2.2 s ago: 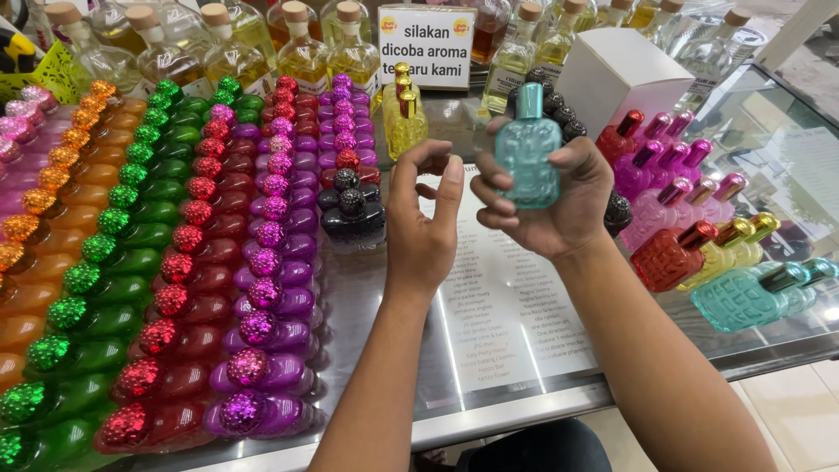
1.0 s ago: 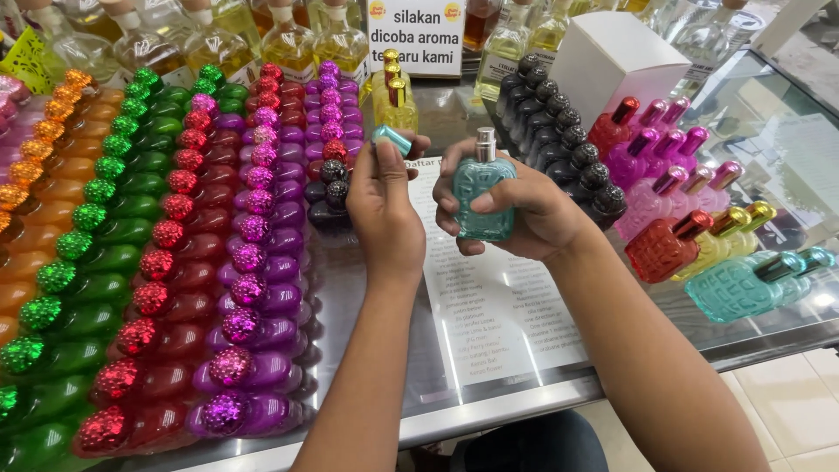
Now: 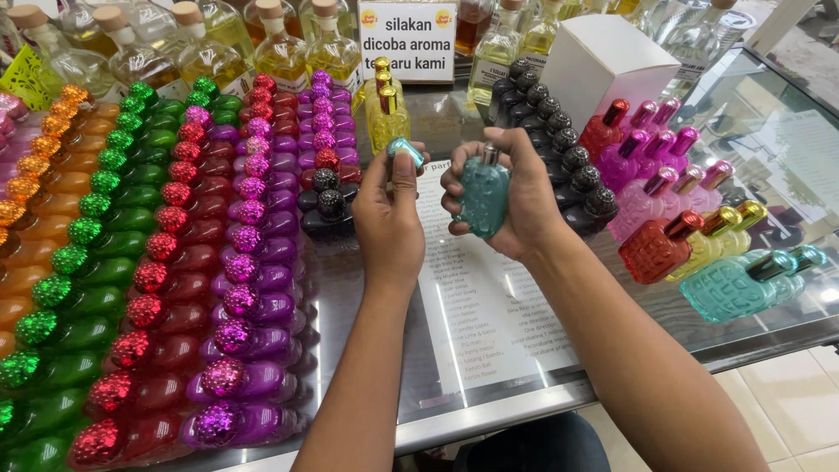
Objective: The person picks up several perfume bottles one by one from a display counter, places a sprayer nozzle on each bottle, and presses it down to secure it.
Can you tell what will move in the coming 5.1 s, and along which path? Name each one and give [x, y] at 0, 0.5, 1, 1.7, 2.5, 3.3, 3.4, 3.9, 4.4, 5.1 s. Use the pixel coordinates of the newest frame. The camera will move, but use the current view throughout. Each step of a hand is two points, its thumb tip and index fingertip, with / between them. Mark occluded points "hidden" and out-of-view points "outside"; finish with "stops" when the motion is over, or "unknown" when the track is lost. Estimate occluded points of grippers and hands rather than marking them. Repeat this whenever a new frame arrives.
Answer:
teal glass perfume bottle: [482, 197] [471, 221] [477, 217] [452, 175] [415, 140] stops
metallic teal cap: [406, 152] [440, 169] [451, 174] [439, 138] [406, 119] stops
black glass perfume bottle: [581, 220] [581, 220] [581, 220] [581, 220] [581, 220] [596, 244] [592, 241] [516, 217] [454, 192] [447, 193]
round black textured cap: [599, 203] [599, 203] [599, 203] [599, 203] [599, 203] [622, 218] [616, 215] [561, 198] [483, 166] [486, 164]
left hand: [405, 155]/[421, 147] [439, 162]/[455, 163] [455, 176]/[461, 179] [445, 173]/[442, 145] [436, 177]/[443, 209] [447, 185]/[458, 218] [455, 189]/[464, 224] [483, 194]/[499, 197] [439, 165]/[438, 184] [427, 164]/[434, 176]
right hand: [488, 128]/[452, 167] [468, 133]/[423, 195] [474, 129]/[417, 202] [439, 172]/[447, 148] [400, 162]/[422, 130] [594, 251]/[607, 197] [593, 266]/[595, 202] [512, 226]/[510, 186] [468, 151]/[473, 183] [464, 171]/[456, 148]

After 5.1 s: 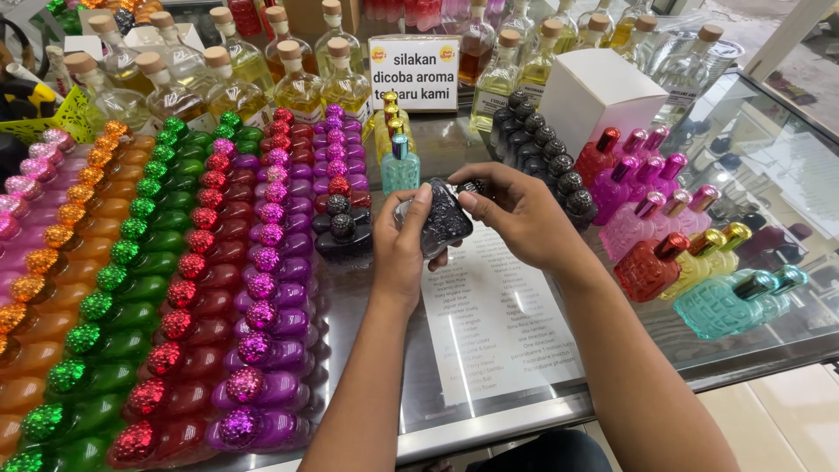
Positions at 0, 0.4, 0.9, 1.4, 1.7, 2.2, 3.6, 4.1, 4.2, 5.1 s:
black glass perfume bottle: [438, 218] [423, 213] [428, 194] [429, 199] [417, 208] [423, 252] [433, 202] [422, 201] stops
round black textured cap: [472, 191] [507, 163] [502, 186] hidden hidden hidden hidden [465, 184] [465, 186] [467, 200]
silver sprayer nozzle with tube: hidden [487, 165] [483, 179] [487, 175] [541, 169] [532, 212] [479, 182] [452, 186] [451, 187] hidden
left hand: [424, 188]/[432, 198] [402, 183]/[420, 198] [413, 196]/[406, 176] [414, 200]/[412, 176] [403, 177]/[411, 182] [415, 199]/[449, 214] [433, 176]/[425, 171] [426, 171]/[420, 173] [429, 172]/[422, 173] [436, 177]/[419, 173]
right hand: [460, 194]/[452, 172] [498, 177]/[498, 144] [476, 190]/[475, 165] [488, 170]/[491, 155] [560, 134]/[524, 157] [518, 184]/[510, 186] [490, 164]/[462, 153] [464, 207]/[459, 164] [461, 206]/[457, 166] [462, 187]/[460, 210]

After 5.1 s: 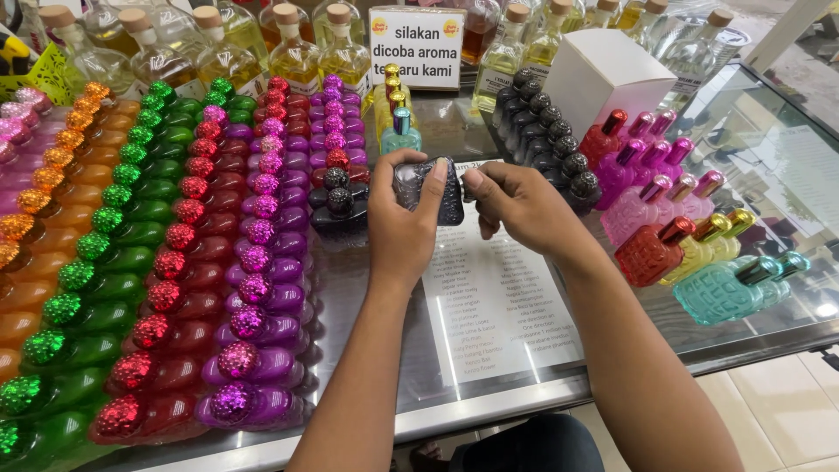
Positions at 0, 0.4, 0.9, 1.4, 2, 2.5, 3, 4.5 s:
black glass perfume bottle: [431, 191] [425, 185] [431, 179] [414, 176] [442, 214] [449, 213] [459, 210] [485, 207]
round black textured cap: [473, 187] [464, 174] [472, 171] [468, 206] [473, 219] stops
silver sprayer nozzle with tube: hidden hidden hidden [446, 150] [469, 182] [474, 177] [475, 181] [492, 160]
left hand: [443, 163]/[425, 158] [426, 158]/[413, 156] [449, 164]/[421, 146] [395, 148]/[392, 142] [403, 157]/[463, 188] [381, 153]/[482, 204] [367, 169]/[431, 177] [397, 188]/[411, 134]
right hand: [469, 174]/[465, 198] [461, 178]/[454, 157] [474, 144]/[460, 174] [451, 210]/[470, 198] [470, 178]/[455, 160] [464, 192]/[455, 169] [429, 210]/[418, 166] [521, 126]/[459, 173]

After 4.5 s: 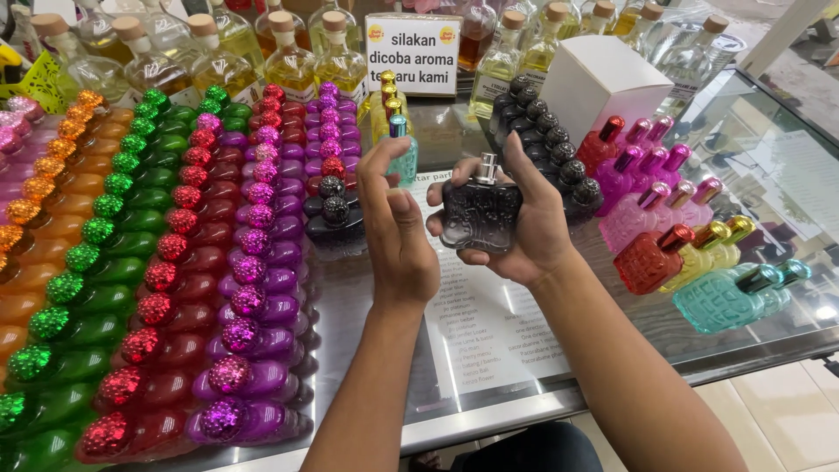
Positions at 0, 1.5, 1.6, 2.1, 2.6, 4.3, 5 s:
black glass perfume bottle: [480, 215] [488, 215] [526, 188] [513, 189] [481, 210] [392, 260] [345, 256]
round black textured cap: [468, 227] [468, 227] [468, 227] [438, 197] [457, 191] [391, 243] [344, 238]
silver sprayer nozzle with tube: [486, 168] [490, 182] [533, 151] [502, 162] hidden hidden hidden
left hand: [391, 197]/[406, 142] [408, 203]/[437, 127] [445, 178]/[446, 145] [462, 178]/[454, 173] [473, 186]/[456, 180] [585, 273]/[580, 242] [591, 275]/[584, 243]
right hand: [516, 134]/[454, 181] [494, 158]/[460, 179] [552, 125]/[503, 153] [493, 202]/[492, 149] [465, 227]/[468, 178] [379, 282]/[373, 236] [361, 271]/[368, 232]

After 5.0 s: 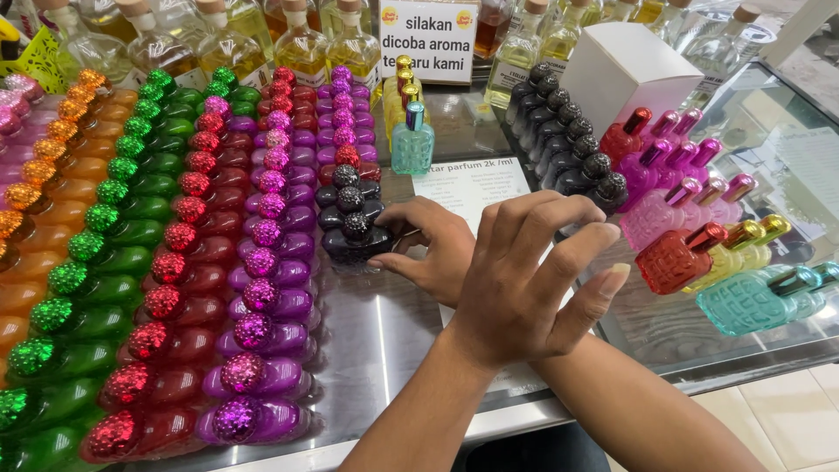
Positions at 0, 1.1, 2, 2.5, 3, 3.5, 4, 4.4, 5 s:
black glass perfume bottle: [357, 244] [373, 250] stops
black glass perfume bottle: [596, 202] [595, 220] [494, 190] [462, 189] [460, 196] [469, 208] [448, 208] [453, 206] [441, 203]
round black textured cap: [611, 186] [627, 199] [535, 157] [535, 194] [507, 218] stops
silver sprayer nozzle with tube: hidden hidden hidden [488, 156] [485, 159] [482, 171] [479, 182] [503, 167] [575, 140]
left hand: [616, 268]/[609, 235] [549, 201]/[540, 182] [506, 200]/[492, 177] [486, 184]/[456, 161] [464, 161]/[439, 158] [484, 170]/[465, 168] [449, 166]/[447, 188] [450, 164]/[449, 186] [424, 152]/[439, 180]
right hand: [370, 261]/[377, 221] [604, 204]/[631, 182] [510, 142]/[517, 146] [509, 189]/[525, 183] [518, 159]/[517, 193] [492, 162]/[515, 218] [480, 192]/[473, 173] [503, 169]/[491, 158] [586, 138]/[566, 133]

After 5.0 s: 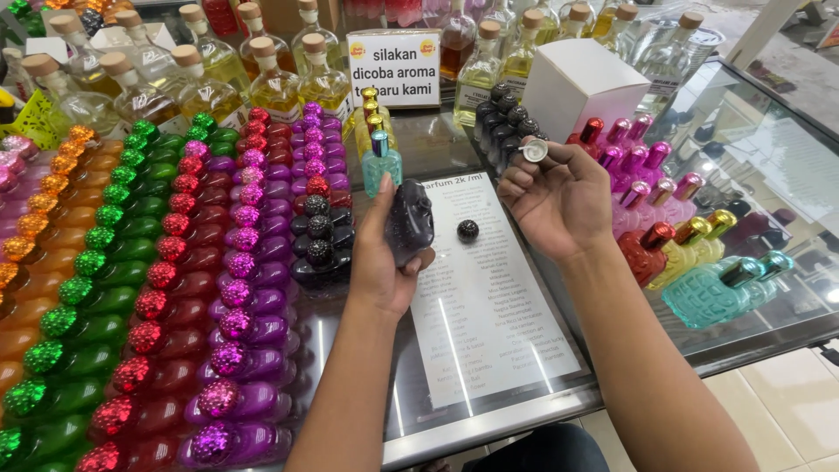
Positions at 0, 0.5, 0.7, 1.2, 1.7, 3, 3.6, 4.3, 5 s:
black glass perfume bottle: [409, 220] [414, 221] [416, 220] [424, 220] [431, 222] [425, 220] [420, 215] [433, 242] [446, 211]
round black textured cap: [468, 231] [468, 231] [468, 231] [468, 231] [468, 231] [468, 231] [473, 175] hidden hidden
silver sprayer nozzle with tube: [534, 151] [512, 159] [510, 161] [451, 198] [464, 223] [458, 207] [445, 192] [455, 209] [468, 183]
left hand: [389, 174]/[407, 198] [390, 174]/[411, 197] [392, 174]/[412, 197] [404, 181]/[415, 198] [426, 180]/[417, 193] [416, 177]/[408, 189] [398, 179]/[406, 194] [393, 179]/[448, 224] [397, 176]/[471, 212]
right hand: [543, 149]/[525, 145] [528, 147]/[512, 143] [527, 145]/[511, 141] [450, 208]/[445, 183] [456, 185]/[471, 242] [467, 180]/[455, 209] [474, 178]/[473, 155] [445, 222]/[430, 190] [486, 165]/[451, 161]

